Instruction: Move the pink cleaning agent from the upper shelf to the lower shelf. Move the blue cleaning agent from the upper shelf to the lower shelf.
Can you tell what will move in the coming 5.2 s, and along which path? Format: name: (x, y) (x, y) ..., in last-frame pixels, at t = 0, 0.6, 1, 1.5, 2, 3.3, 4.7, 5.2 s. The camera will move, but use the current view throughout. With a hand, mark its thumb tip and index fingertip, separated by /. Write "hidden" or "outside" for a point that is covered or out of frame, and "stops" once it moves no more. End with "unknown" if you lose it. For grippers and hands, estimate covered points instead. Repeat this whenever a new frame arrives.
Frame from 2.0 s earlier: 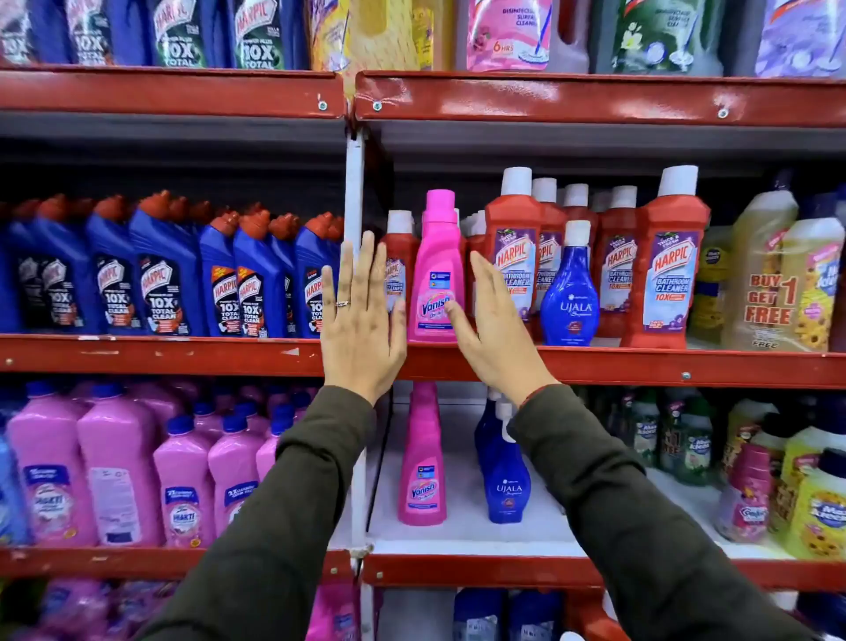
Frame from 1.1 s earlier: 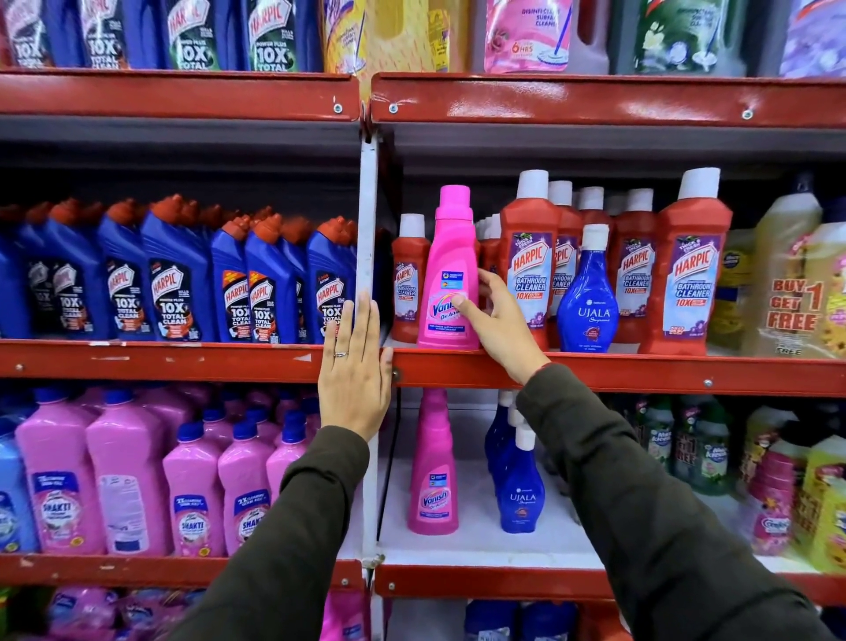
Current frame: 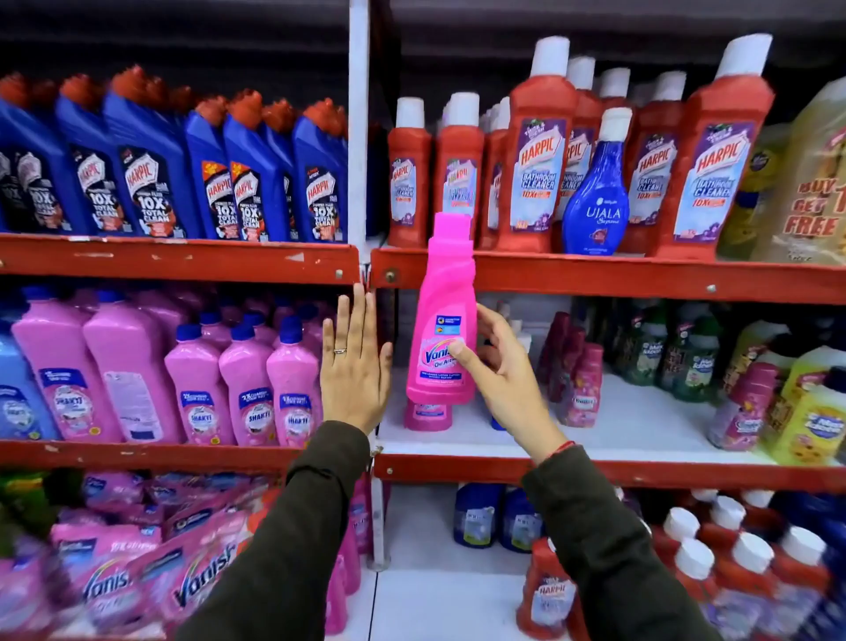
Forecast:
pink Vanish bottle: (444, 315) (437, 389) (430, 391) (442, 392) stops
blue Ujala bottle: (599, 192) (599, 192) (599, 192) (599, 192) (599, 192) (613, 175) (534, 404) (527, 408)
left hand: (380, 341)/(361, 297) (384, 425)/(362, 388) (383, 430)/(362, 390) (385, 425)/(363, 387) (465, 331)/(450, 281) (505, 255)/(490, 206) (464, 426)/(442, 385) (463, 434)/(443, 394)
right hand: (456, 344)/(467, 308) (442, 413)/(455, 386) (437, 415)/(447, 386) (455, 403)/(469, 379) (552, 341)/(578, 307) (627, 197)/(636, 162) (543, 422)/(545, 390) (536, 425)/(536, 394)

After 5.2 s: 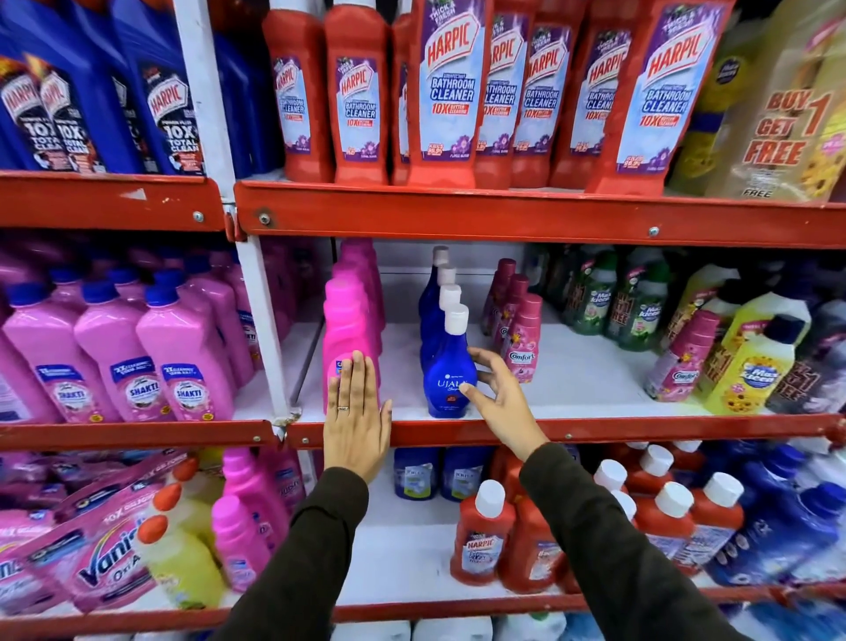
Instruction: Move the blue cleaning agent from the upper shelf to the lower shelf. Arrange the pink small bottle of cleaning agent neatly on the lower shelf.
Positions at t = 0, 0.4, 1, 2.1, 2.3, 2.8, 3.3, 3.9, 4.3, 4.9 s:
small pink Comfort bottle: (682, 358) (682, 358) (682, 358) (638, 353) (576, 361) (538, 370) (538, 370) (538, 366) (541, 368) (537, 372)
left hand: (383, 399)/(357, 356) (382, 398)/(358, 356) (481, 390)/(460, 346) (481, 390)/(461, 348) (482, 390)/(462, 349) (481, 391)/(459, 350) (522, 408)/(501, 358) (542, 377)/(522, 358) (546, 378)/(523, 358) (436, 377)/(427, 367)
right hand: (463, 386)/(465, 352) (466, 386)/(466, 352) (574, 381)/(585, 351) (638, 357)/(659, 338) (575, 360)/(594, 341) (531, 368)/(556, 348) (564, 371)/(564, 359) (556, 385)/(545, 368) (549, 385)/(548, 364) (478, 374)/(458, 370)

